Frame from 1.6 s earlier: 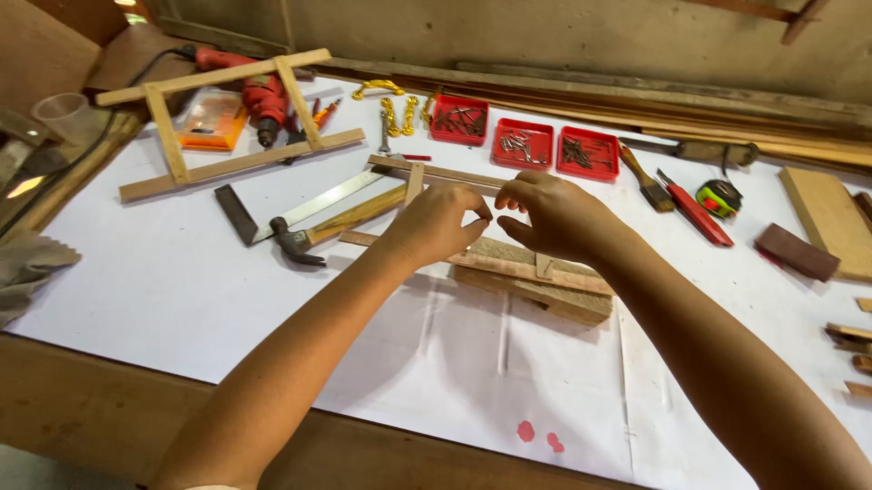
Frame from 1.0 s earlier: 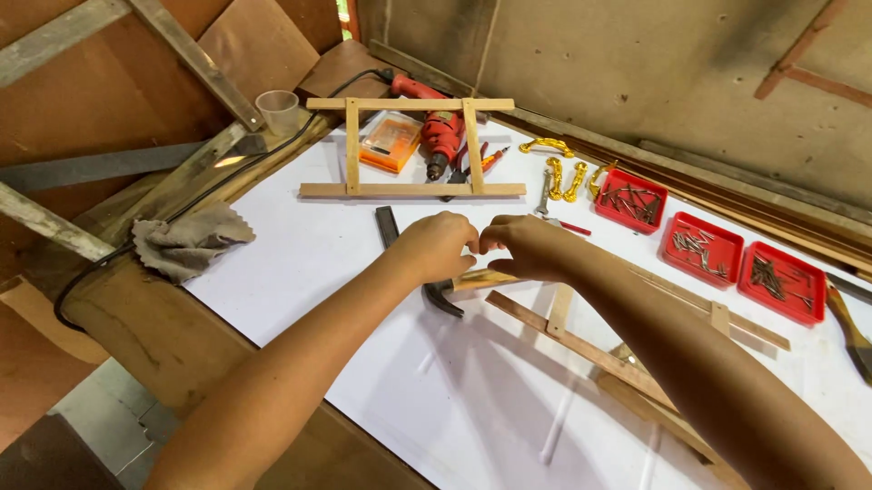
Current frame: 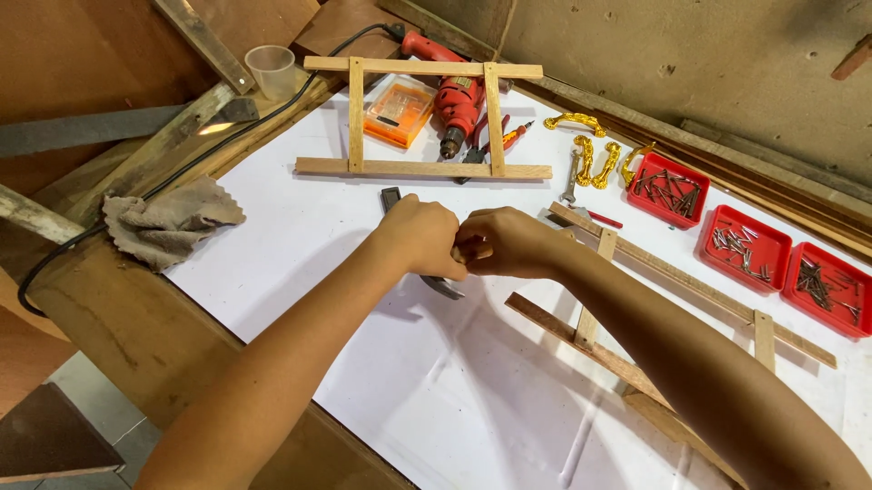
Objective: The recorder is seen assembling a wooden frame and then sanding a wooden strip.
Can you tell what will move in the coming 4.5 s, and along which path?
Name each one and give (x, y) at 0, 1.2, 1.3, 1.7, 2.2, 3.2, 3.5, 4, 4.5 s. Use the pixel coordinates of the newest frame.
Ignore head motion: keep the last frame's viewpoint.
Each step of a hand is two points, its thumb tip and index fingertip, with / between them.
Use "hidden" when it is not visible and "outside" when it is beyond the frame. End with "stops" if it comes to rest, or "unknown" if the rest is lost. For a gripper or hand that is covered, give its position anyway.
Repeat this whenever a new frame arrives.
claw hammer with wooden handle: (477, 252) outside outside outside outside outside outside outside outside
left hand: (455, 278)/(434, 258) outside/(791, 449) outside/(815, 460) (768, 421)/(774, 418) (788, 484)/(774, 464) (776, 476)/(767, 458) (767, 477)/(758, 460) (770, 480)/(753, 466) (774, 481)/(757, 469)
right hand: (471, 267)/(461, 252) outside/(837, 464) outside outside outside outside outside outside outside

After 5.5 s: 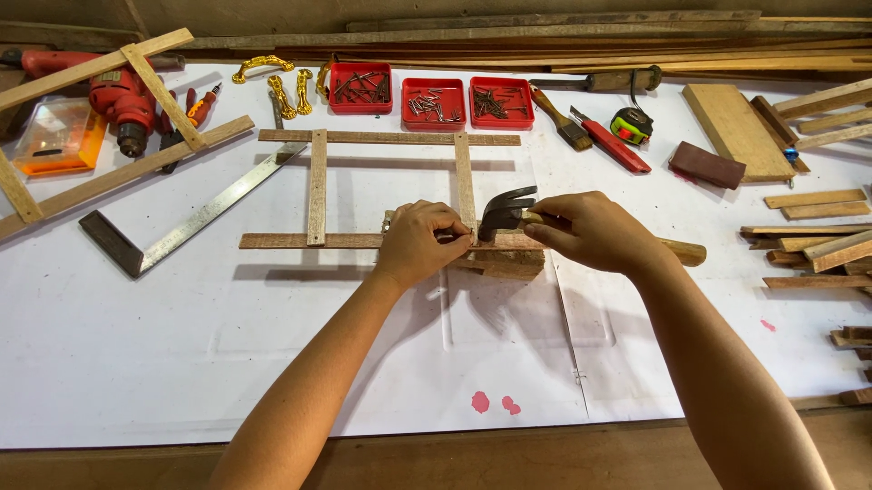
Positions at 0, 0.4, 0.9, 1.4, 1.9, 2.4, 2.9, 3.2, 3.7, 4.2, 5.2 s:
claw hammer with wooden handle: (552, 222) (546, 197) (545, 211) (540, 215) (541, 217) (540, 220) (539, 222) (543, 223) (577, 201) (565, 190) (545, 196)
left hand: (469, 239)/(461, 241) (470, 241)/(463, 243) (470, 240)/(464, 242) (470, 240)/(460, 242) (464, 237)/(460, 239) (464, 238)/(459, 239) (463, 238)/(459, 239) (463, 238)/(458, 239) (465, 246)/(471, 204) (471, 221)/(472, 201) (470, 226)/(468, 220)
right hand: (527, 230)/(538, 227) (533, 206)/(532, 193) (525, 218)/(527, 209) (520, 226)/(525, 217) (521, 230)/(529, 222) (519, 233)/(539, 234) (516, 235)/(527, 228) (519, 237)/(529, 234) (547, 211)/(545, 195) (537, 203)/(534, 191) (525, 207)/(530, 205)

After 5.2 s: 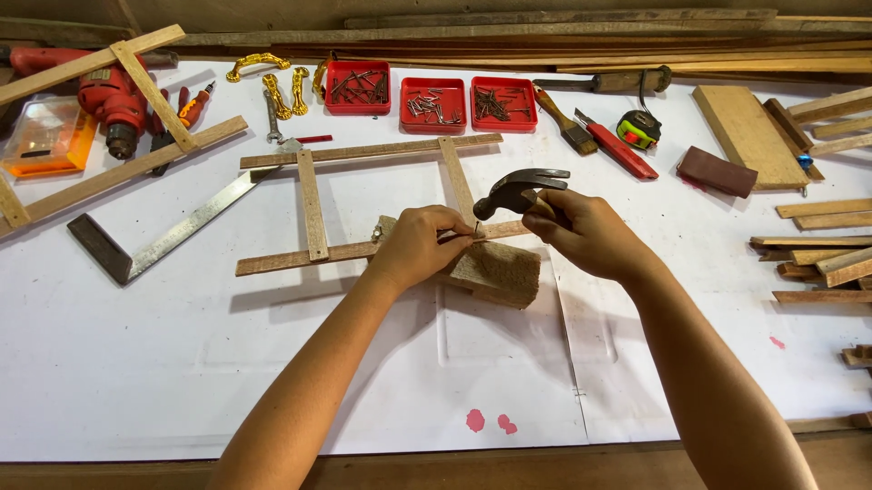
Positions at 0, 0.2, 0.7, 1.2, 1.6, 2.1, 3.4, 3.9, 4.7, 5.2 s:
claw hammer with wooden handle: (549, 210) (550, 210) (561, 199) (558, 202) (539, 224) (540, 230) (543, 219) (552, 195) (571, 165) (541, 229)
right hand: (528, 222)/(533, 218) (525, 220)/(531, 215) (538, 210)/(542, 196) (536, 213)/(539, 213) (516, 231)/(520, 222) (515, 237)/(522, 229) (517, 225)/(523, 225) (528, 201)/(528, 200) (545, 175)/(561, 180) (511, 230)/(521, 228)

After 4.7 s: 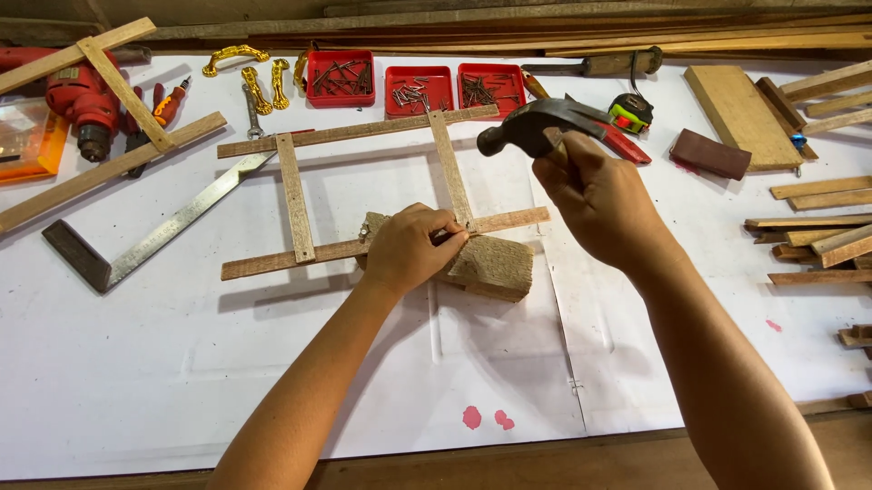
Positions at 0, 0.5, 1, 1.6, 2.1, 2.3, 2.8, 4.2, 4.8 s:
claw hammer with wooden handle: (565, 157) (536, 222) (541, 212) (556, 167) (534, 232) (544, 190) (532, 232) (602, 227) (693, 203)
left hand: (467, 235)/(454, 238) (467, 235)/(458, 234) (468, 235)/(458, 233) (468, 237)/(457, 237) (468, 238)/(459, 232) (467, 235)/(456, 236) (468, 236)/(458, 231) (527, 208)/(542, 168) (615, 172)/(623, 171)
right hand: (539, 167)/(555, 172) (506, 225)/(515, 222) (512, 216)/(518, 211) (526, 171)/(531, 155) (504, 233)/(517, 231) (517, 196)/(528, 209) (500, 232)/(515, 229) (544, 217)/(564, 211) (645, 196)/(646, 180)

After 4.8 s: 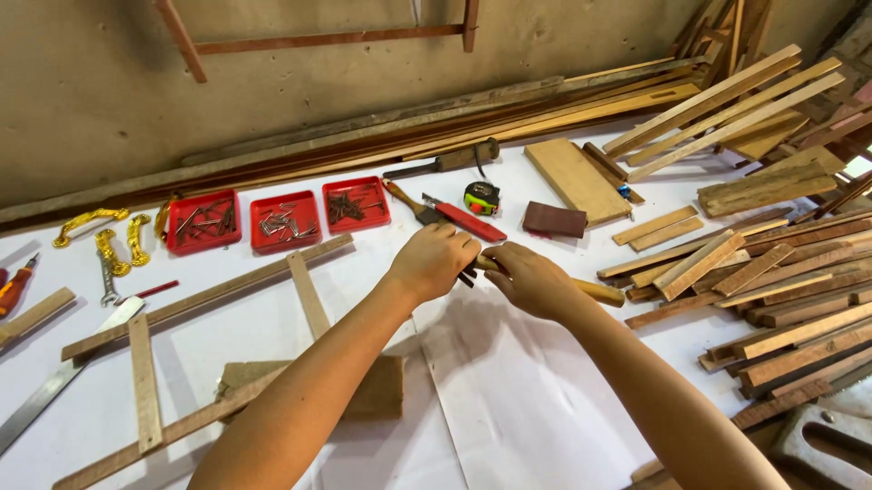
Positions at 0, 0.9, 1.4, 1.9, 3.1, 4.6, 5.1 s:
wooden slat frame: (229, 347) (229, 347) (229, 347) (229, 347) (129, 299) outside outside
left hand: (458, 259)/(464, 258) (453, 253)/(462, 248) (402, 272)/(411, 267) (254, 334)/(258, 334) outside outside outside
right hand: (489, 276)/(489, 259) (481, 265)/(478, 246) (418, 280)/(416, 256) (309, 328)/(317, 294) (239, 297)/(248, 248) outside outside

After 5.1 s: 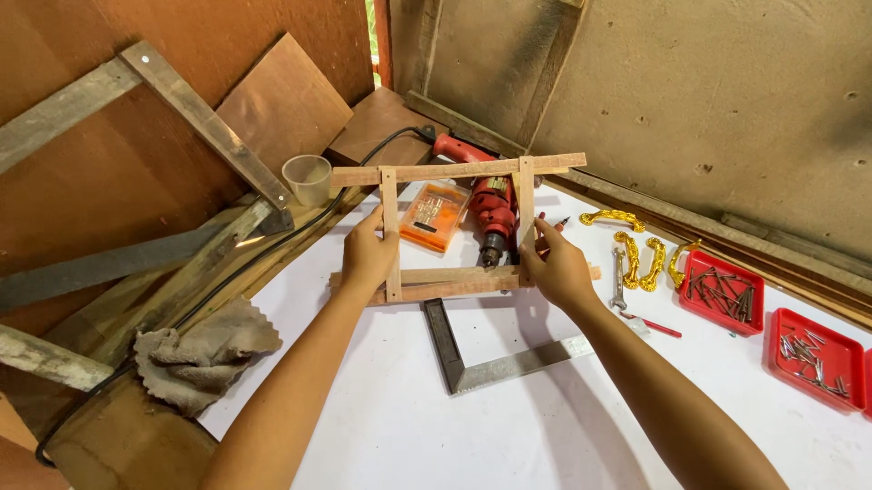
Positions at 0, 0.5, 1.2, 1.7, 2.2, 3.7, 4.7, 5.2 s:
wooden slat frame: (459, 229) (453, 241) (454, 238) (447, 246) stops
thick wooden block: outside outside outside outside outside outside (752, 384) (772, 400)
left hand: (391, 232)/(381, 203) (398, 244)/(382, 209) (398, 242)/(371, 200) (435, 269)/(428, 232) (583, 397)/(587, 378) outside (718, 410)/(742, 353) outside
right hand: (522, 247)/(534, 220) (513, 262)/(530, 231) (513, 256)/(529, 228) (542, 289)/(554, 250) (671, 428)/(692, 376) outside (800, 442)/(803, 373) outside

